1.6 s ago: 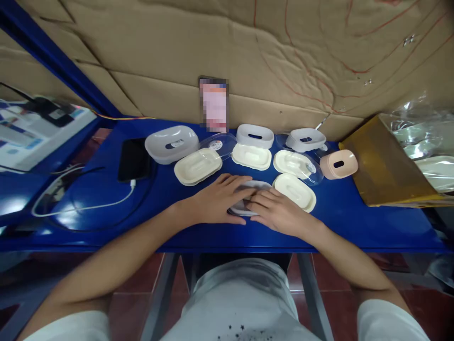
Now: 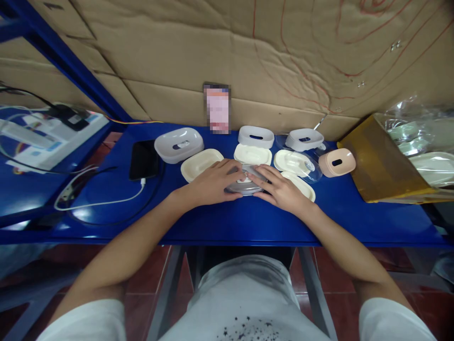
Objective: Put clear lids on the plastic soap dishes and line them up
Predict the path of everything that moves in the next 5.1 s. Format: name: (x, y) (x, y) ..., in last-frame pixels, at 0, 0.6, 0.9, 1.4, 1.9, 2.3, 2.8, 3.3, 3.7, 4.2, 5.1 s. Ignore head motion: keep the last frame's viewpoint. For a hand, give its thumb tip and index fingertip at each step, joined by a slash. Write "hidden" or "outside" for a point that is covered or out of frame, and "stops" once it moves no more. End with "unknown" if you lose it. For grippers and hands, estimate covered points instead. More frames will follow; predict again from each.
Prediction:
grey soap dish: (245, 185) (231, 177) (226, 176) (226, 176) (226, 176) (226, 176) (226, 176) (226, 176) (226, 176) (226, 176) (241, 163)
clear lid with sticker: (245, 179) (231, 172) (226, 173) (226, 173) (226, 173) (226, 173) (226, 173) (226, 173) (226, 173) (226, 173) (237, 161)
pink soap dish: (337, 162) (337, 162) (337, 162) (337, 162) (320, 155) (308, 150) (264, 192) (264, 197) stops
clear lid with sticker: (306, 167) (306, 167) (307, 167) (308, 165) (307, 171) (307, 171) (307, 171) (307, 171) (302, 168) (267, 192) (268, 194)
cream soap dish tray: (299, 187) (291, 189) (277, 194) (265, 202) (265, 202) (266, 200) hidden hidden hidden hidden hidden
left hand: (240, 192)/(245, 180) (227, 188)/(227, 176) (262, 221)/(271, 212) (255, 215)/(252, 214) (255, 217)/(251, 215) (254, 211)/(251, 210) (256, 207)/(260, 198) (255, 218)/(259, 207) (253, 214)/(261, 204) (256, 214)/(263, 198) (238, 180)/(239, 158)
right hand: (254, 196)/(246, 176) (279, 186)/(276, 187) (297, 168)/(292, 163) (283, 176)/(277, 170) unknown

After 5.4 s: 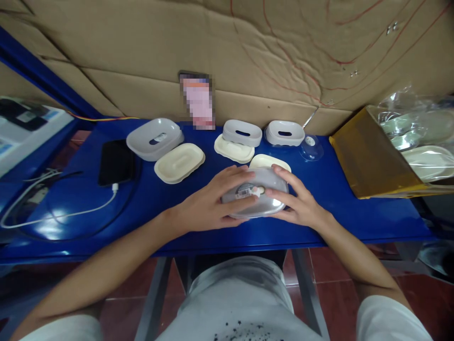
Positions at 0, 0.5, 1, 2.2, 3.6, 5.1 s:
grey soap dish: (255, 193) (307, 161) (320, 171) stops
clear lid with sticker: (255, 190) (308, 158) hidden (325, 168) stops
pink soap dish: (254, 200) (255, 200) (244, 192) (237, 184) (207, 171) (207, 171)
clear lid with sticker: (255, 197) (256, 197) (246, 188) (239, 180) (208, 167) (208, 167)
cream soap dish tray: (270, 163) (270, 163) (270, 163) (269, 165) (269, 184) hidden
grey soap dish: (243, 133) (243, 133) (243, 133) (243, 133) (249, 140) (247, 197)
clear lid with sticker: hidden hidden hidden (286, 141) (286, 141) (268, 170)
left hand: (243, 211)/(258, 199) (241, 218)/(256, 205) (230, 205)/(244, 196) (224, 195)/(236, 185) (248, 222)/(258, 208) (242, 215)/(254, 201)
right hand: (267, 209)/(259, 192) (307, 175)/(318, 156) (301, 163)/(297, 147) (268, 175)/(266, 154) (252, 151)/(247, 143) (290, 155)/(280, 163)

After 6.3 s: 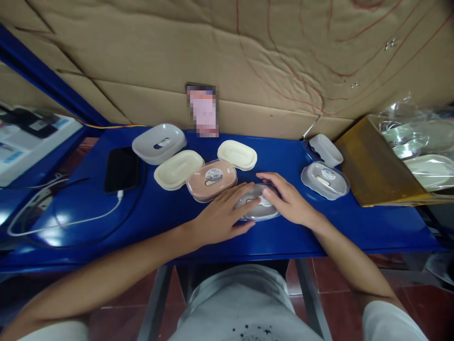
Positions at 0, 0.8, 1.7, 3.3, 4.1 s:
pink soap dish: (211, 181) (208, 177) (298, 169) stops
clear lid with sticker: (212, 176) (210, 174) (300, 165) stops
grey soap dish: (257, 204) (258, 192) (296, 151) stops
clear lid with sticker: (258, 200) (260, 188) (298, 146) stops
grey soap dish: (326, 150) (326, 150) (326, 145) (250, 198) (248, 197)
clear lid with sticker: (311, 151) (311, 151) hidden hidden (248, 192)
left hand: (251, 221)/(261, 202) (242, 205)/(245, 187) (238, 188)/(240, 166) (240, 215)/(248, 192) (240, 214)/(248, 198)
right hand: (262, 196)/(254, 178) (261, 207)/(255, 178) (314, 153)/(305, 146) unknown

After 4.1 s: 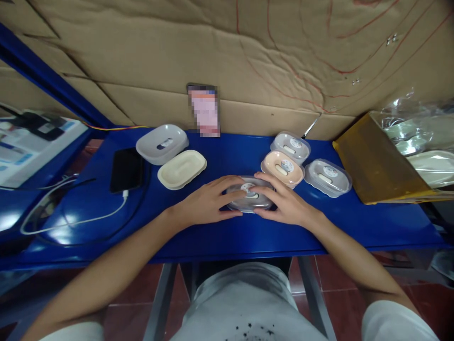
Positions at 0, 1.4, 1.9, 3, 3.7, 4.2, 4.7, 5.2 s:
grey soap dish: (250, 196) (277, 179) stops
clear lid with sticker: (250, 191) (278, 175) stops
cream soap dish tray: (182, 169) (182, 169) (227, 184) (235, 205) hidden hidden hidden hidden
grey soap dish: (162, 143) (164, 141) (204, 155) (231, 192) (234, 189) (232, 193) (235, 194) (237, 191)
clear lid with sticker: hidden hidden (166, 147) (166, 147) (166, 147) (170, 148) (233, 188) (237, 187)
left hand: (242, 212)/(250, 197) (182, 155)/(175, 137) (205, 167)/(202, 161) (229, 209)/(226, 201) (231, 203)/(234, 201) (188, 156)/(177, 138) (229, 201)/(233, 180) (239, 205)/(247, 179)
right hand: (256, 210)/(249, 191) (252, 210)/(236, 205) (249, 209)/(235, 197) (250, 203)/(239, 199) (250, 206)/(235, 201) (250, 208)/(233, 199) (251, 204)/(247, 182) (249, 205)/(240, 185)

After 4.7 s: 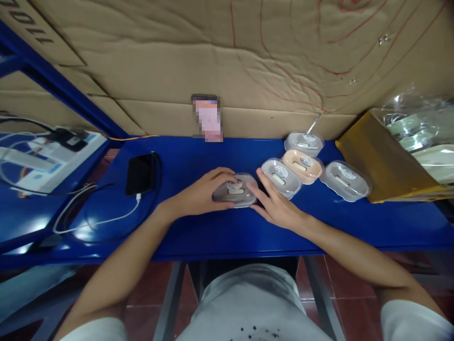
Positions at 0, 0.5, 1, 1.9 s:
left hand: (232, 201)/(236, 180) (242, 205)/(249, 180) (242, 205)/(249, 181) (245, 204)/(247, 177)
right hand: (253, 204)/(248, 182) (252, 204)/(242, 185) (250, 208)/(246, 191) (251, 204)/(247, 183)

